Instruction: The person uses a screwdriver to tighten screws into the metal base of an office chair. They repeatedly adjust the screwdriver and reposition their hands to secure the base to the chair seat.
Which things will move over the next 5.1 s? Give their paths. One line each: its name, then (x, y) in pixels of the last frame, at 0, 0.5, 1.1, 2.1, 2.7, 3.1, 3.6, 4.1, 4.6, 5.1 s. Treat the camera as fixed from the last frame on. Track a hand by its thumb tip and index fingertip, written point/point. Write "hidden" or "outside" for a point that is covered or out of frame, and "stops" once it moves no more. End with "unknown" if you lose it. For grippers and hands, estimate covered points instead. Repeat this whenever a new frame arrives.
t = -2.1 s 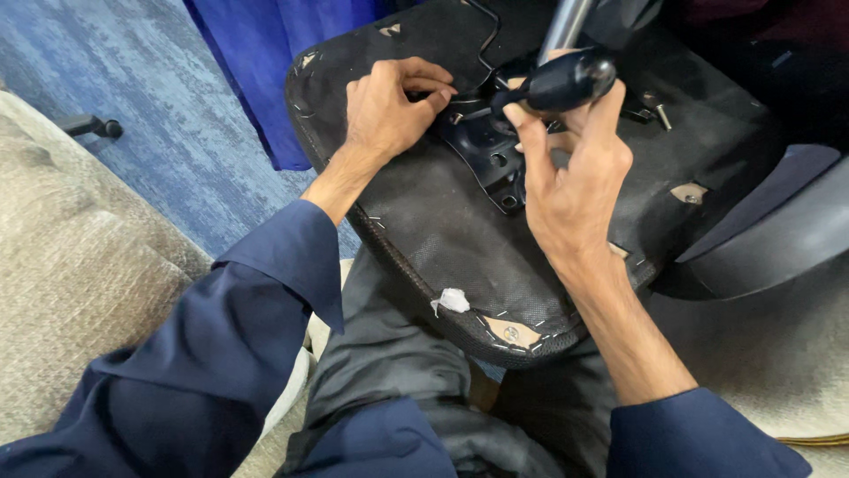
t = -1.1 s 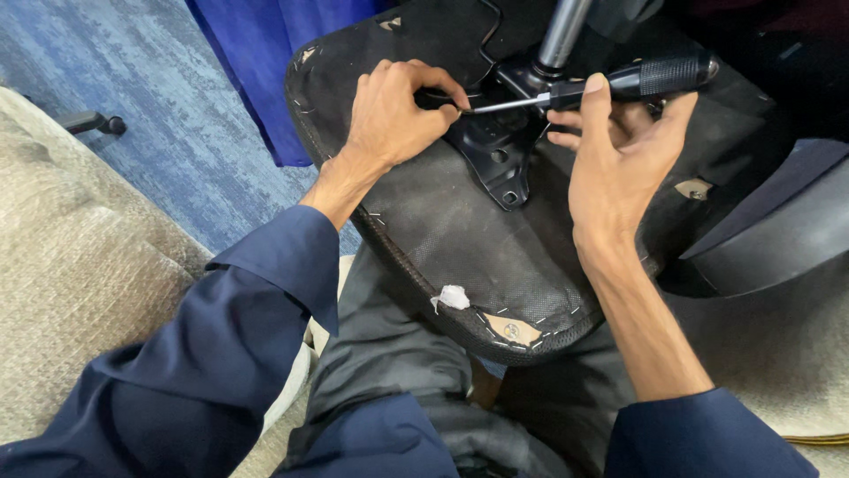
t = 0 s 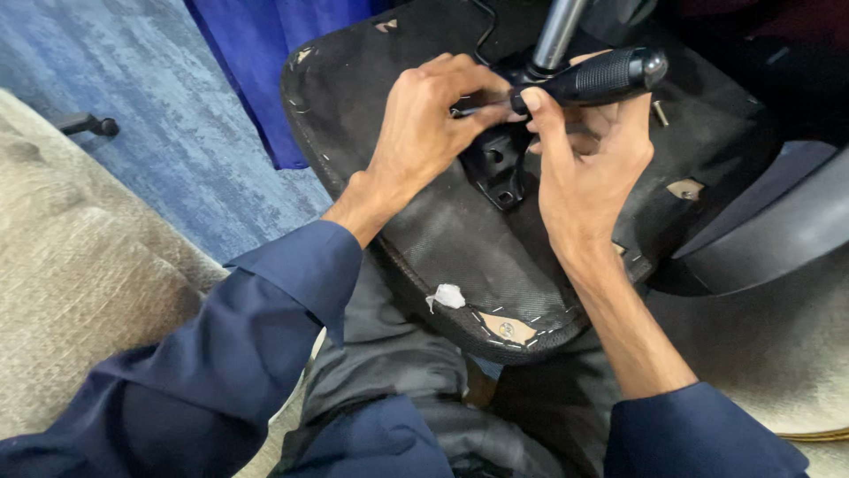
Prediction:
black-handled screwdriver: (564, 88) (568, 84) (571, 79) (575, 38) (572, 50) (573, 55) (572, 50) (575, 57) (570, 57) (577, 53)
left hand: (509, 113)/(503, 89) (513, 125)/(513, 76) (530, 117)/(527, 48) (529, 78)/(532, 41) (528, 86)/(521, 53) (530, 83)/(517, 40) (528, 87)/(521, 39) (530, 92)/(524, 47) (528, 97)/(521, 44) (531, 83)/(529, 40)
right hand: (528, 94)/(577, 67) (530, 93)/(565, 70) (545, 88)/(577, 54) (558, 59)/(584, 26) (544, 56)/(585, 17) (541, 56)/(589, 32) (541, 57)/(583, 37) (546, 64)/(591, 30) (540, 68)/(586, 32) (545, 67)/(593, 31)

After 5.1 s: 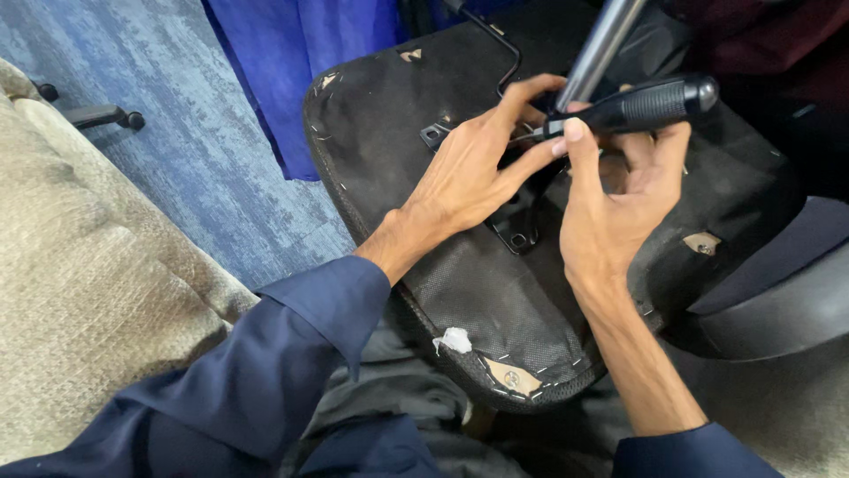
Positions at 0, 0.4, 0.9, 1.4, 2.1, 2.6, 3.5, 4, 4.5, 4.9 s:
left hand: (558, 141)/(560, 96) (554, 134)/(558, 106) (555, 135)/(552, 94) (554, 134)/(554, 98) (555, 156)/(548, 92) (562, 158)/(552, 97) (559, 150)/(549, 102) stops
right hand: (573, 126)/(627, 95) (581, 126)/(641, 83) (577, 124)/(627, 92) (582, 127)/(627, 99) (581, 131)/(629, 94) (581, 126)/(644, 87) (583, 124)/(648, 81) (579, 119)/(639, 87) (577, 121)/(636, 90) (576, 118)/(630, 92)

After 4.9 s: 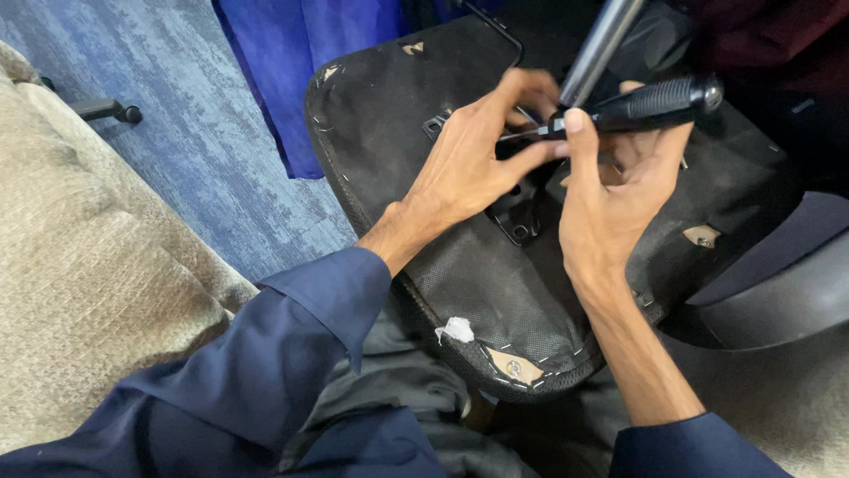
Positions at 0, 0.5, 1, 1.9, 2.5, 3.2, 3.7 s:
right hand: (578, 113)/(631, 86) (569, 117)/(628, 81) (573, 116)/(618, 91) (571, 116)/(618, 90) (586, 128)/(632, 90) (574, 113)/(620, 85) (575, 118)/(619, 89)

